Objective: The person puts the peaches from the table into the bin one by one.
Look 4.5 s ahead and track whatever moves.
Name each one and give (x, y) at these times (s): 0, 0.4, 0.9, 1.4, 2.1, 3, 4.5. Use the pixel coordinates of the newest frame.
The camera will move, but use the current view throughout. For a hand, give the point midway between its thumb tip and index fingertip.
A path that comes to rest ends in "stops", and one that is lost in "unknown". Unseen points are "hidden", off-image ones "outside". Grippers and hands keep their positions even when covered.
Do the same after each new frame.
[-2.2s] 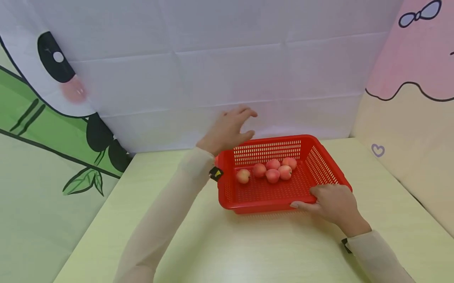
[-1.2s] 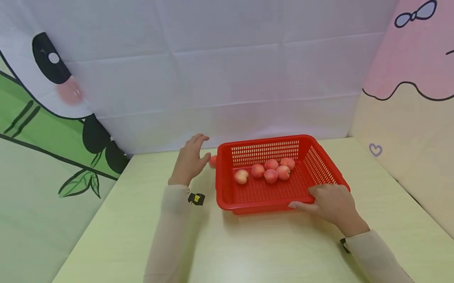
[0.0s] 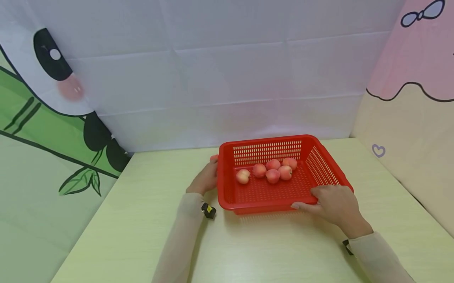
left hand: (224, 168) (225, 169) (227, 174) (222, 173) (212, 173) (205, 166) (212, 153)

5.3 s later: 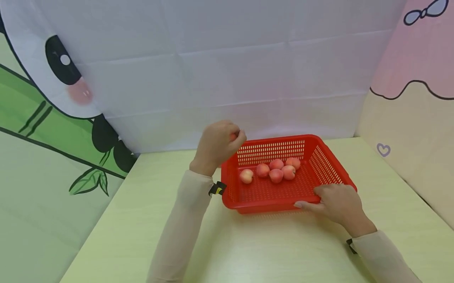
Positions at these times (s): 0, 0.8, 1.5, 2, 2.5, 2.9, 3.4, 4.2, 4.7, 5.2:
pink peach: (233, 138) (253, 136) (262, 145) (264, 154) (263, 162) (264, 164) (264, 166) (262, 172) (261, 177) (261, 181)
left hand: (229, 138) (249, 139) (261, 150) (263, 159) (262, 167) (259, 168) (262, 170) (261, 178) (261, 182) (265, 182)

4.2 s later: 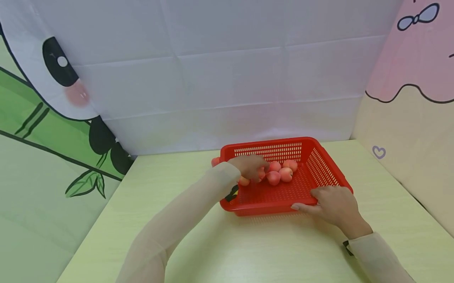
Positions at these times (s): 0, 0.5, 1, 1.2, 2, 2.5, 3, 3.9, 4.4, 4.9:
pink peach: (260, 174) (259, 179) stops
left hand: (258, 180) (258, 184) (263, 184) (261, 187) (263, 186) (264, 186) (256, 163) (214, 151) (222, 161) (219, 170)

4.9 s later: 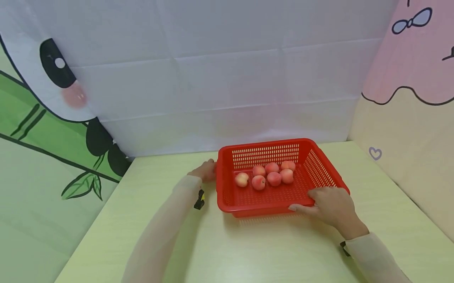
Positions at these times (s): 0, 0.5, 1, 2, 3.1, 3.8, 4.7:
left hand: (217, 172) (216, 173) (213, 182) (211, 186) (204, 165) (215, 153) (255, 153)

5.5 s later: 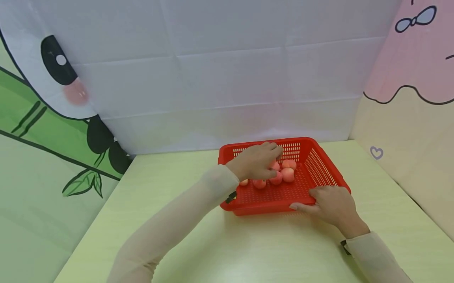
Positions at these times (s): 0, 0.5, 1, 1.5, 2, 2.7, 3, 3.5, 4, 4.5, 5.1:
pink peach: (274, 165) (274, 165) (271, 165) (270, 166) (271, 169) (272, 172) (272, 173) (272, 177) (273, 181) (273, 183) (271, 186)
left hand: (270, 167) (270, 168) (268, 169) (268, 171) (271, 174) (268, 176) (270, 177) (271, 179) (271, 182) (271, 183) (270, 187)

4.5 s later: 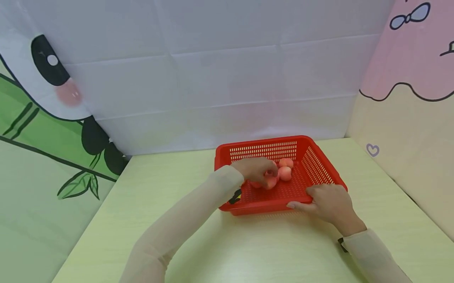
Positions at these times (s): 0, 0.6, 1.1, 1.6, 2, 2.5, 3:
left hand: (267, 182) (267, 186) (267, 187) (266, 178) (249, 138) (204, 138) unknown

